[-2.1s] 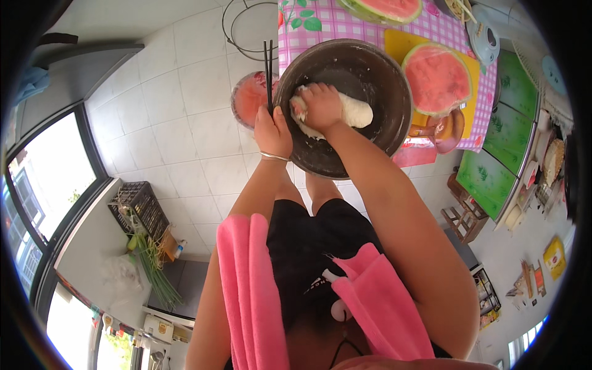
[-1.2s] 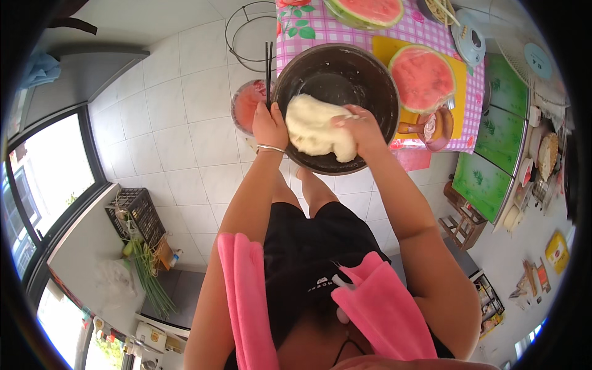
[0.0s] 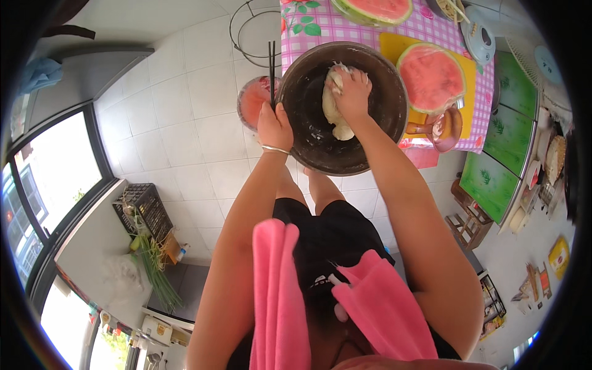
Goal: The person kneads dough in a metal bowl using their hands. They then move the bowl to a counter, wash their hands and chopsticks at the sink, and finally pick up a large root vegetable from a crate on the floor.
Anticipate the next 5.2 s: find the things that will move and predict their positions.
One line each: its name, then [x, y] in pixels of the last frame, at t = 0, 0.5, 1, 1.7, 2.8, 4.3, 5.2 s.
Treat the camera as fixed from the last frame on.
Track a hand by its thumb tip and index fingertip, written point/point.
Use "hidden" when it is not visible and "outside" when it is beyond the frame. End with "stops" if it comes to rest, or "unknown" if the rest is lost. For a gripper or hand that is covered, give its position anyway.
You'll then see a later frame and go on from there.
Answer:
lump of white dough: [339, 103] [342, 108] [338, 91] [344, 123] [335, 122] [337, 94] [333, 90]
pair of black chopsticks: [272, 77] [278, 76] [267, 81] [271, 85] [268, 82] [270, 80] [255, 81]
right hand: [327, 85]/[335, 70] [326, 106]/[332, 85] [318, 90]/[319, 73] [315, 133]/[316, 118] [330, 129]/[323, 108] [337, 129]/[336, 94] [318, 114]/[325, 79]

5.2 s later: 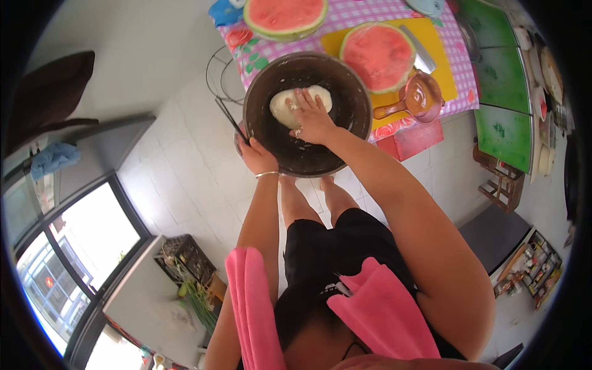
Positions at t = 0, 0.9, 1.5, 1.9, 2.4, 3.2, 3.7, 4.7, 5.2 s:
dark metal mixing bowl: [308, 114] [293, 116] [345, 173] [453, 223] [499, 240] [512, 233] [519, 207] [523, 196] [528, 201]
lump of white dough: [300, 105] [293, 111] [343, 169] [452, 218] [499, 236] [512, 229] [519, 202] [523, 194] [526, 201]
pair of black chopsticks: [232, 121] hidden hidden hidden [515, 195] [526, 208] [531, 185] [528, 164] [524, 230]
left hand: [250, 137]/[249, 140] [241, 136]/[238, 123] [256, 173]/[264, 159] [404, 186]/[407, 174] [497, 214]/[498, 210] [518, 216]/[519, 214] [525, 192]/[526, 191] [522, 172]/[522, 168] [520, 238]/[519, 234]
right hand: [295, 131]/[289, 99] [321, 145]/[324, 138] [373, 202]/[374, 193] [443, 247]/[444, 240] [478, 259]/[477, 255] [493, 247]/[491, 246] [503, 219]/[501, 218] [515, 210]/[514, 207] [510, 244]/[509, 241]

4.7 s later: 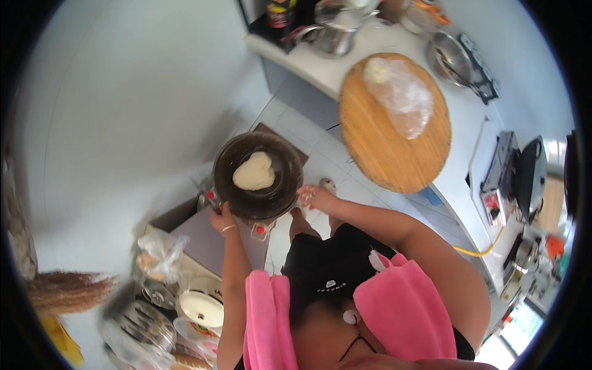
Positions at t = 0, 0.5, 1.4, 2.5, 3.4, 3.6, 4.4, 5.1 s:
pair of black chopsticks: [205, 195] [316, 126] [416, 110] [317, 77] [211, 194] [198, 212] [254, 185] [393, 224]
round bamboo lid: [395, 122] [401, 123] [392, 118] [391, 133] [323, 167] [281, 180] [260, 175] [260, 175]
clear plastic bag with a dough piece: [399, 95] [399, 95] [391, 84] [378, 121] [237, 199] [213, 209] hidden hidden
left hand: [231, 201]/[225, 203] [349, 143]/[337, 138] [392, 112]/[396, 88] [341, 120]/[338, 113] [231, 209]/[221, 203] [219, 223]/[212, 219] [261, 208]/[263, 209] [377, 236]/[377, 236]
right hand: [304, 200]/[298, 194] [380, 218]/[375, 218] [404, 181]/[403, 177] [407, 192]/[405, 178] [373, 211]/[369, 195] [336, 204]/[329, 191] [341, 212]/[340, 204] [376, 282]/[374, 281]

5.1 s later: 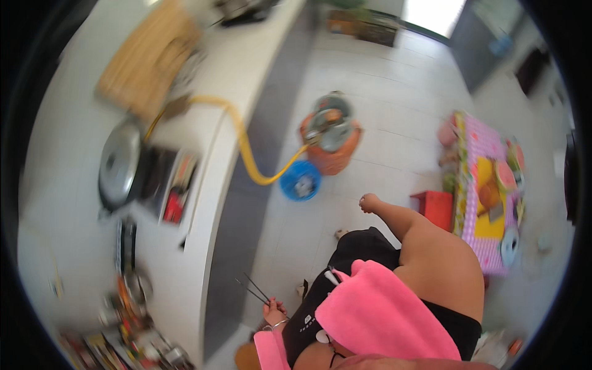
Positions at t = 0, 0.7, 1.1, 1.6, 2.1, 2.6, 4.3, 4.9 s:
pair of black chopsticks: [256, 290] [303, 110] [373, 77] [351, 53] [348, 60] [350, 18] outside outside
translucent pink water ladle: [488, 194] [488, 194] [488, 194] [478, 195] [484, 188] [457, 67] [265, 0] [265, 0]
left hand: [271, 301]/[272, 299] [305, 124]/[307, 125] [370, 90]/[371, 91] [349, 63]/[349, 64] [349, 68]/[349, 70] [351, 24]/[351, 25] outside outside
right hand: [357, 206]/[358, 207] [428, 227]/[427, 228] [462, 204]/[460, 202] [478, 178]/[478, 175] [480, 174]/[478, 171] [447, 75]/[446, 74] outside outside

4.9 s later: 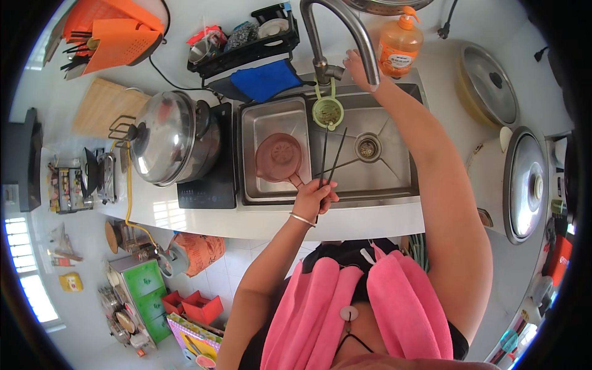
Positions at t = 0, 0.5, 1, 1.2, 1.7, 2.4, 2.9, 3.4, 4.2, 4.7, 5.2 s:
pair of black chopsticks: [329, 161] [359, 160] [351, 164] [356, 164] [344, 171] [349, 158] [345, 161] [291, 176] [266, 173] stops
left hand: [323, 188]/[329, 187] [352, 176]/[356, 184] [348, 178]/[349, 185] [350, 180]/[353, 186] [345, 180]/[348, 187] [344, 172]/[347, 178] [324, 186]/[327, 171] [280, 199]/[278, 185] [370, 150]/[361, 141] [366, 130]/[370, 129] [360, 130]/[365, 137]
right hand: [344, 68]/[342, 59] [358, 142]/[355, 142] [360, 138]/[358, 137] [362, 134]/[361, 135] [348, 146]/[345, 145] [358, 140]/[351, 142] [352, 146]/[345, 146] [368, 139]/[359, 138] [357, 149]/[357, 132] [371, 146]/[369, 138] [352, 136]/[360, 136]

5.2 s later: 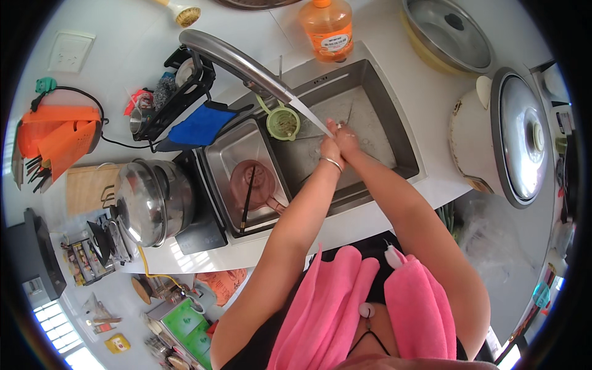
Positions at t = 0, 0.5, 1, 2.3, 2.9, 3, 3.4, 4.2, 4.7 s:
left hand: [324, 126]/[334, 130] [319, 137]/[329, 139] [325, 129]/[330, 127] [337, 144]/[345, 143] [345, 141]/[327, 138] [338, 145]/[331, 145] [323, 134]/[331, 139] [327, 140]/[332, 142] [331, 138]/[336, 140]
right hand: [320, 133]/[330, 129] [324, 138]/[336, 114] [323, 135]/[320, 138] [318, 128]/[321, 124] [323, 146]/[317, 130] [318, 158]/[312, 143] [330, 158]/[324, 143] [339, 171]/[324, 152] [340, 174]/[329, 149]

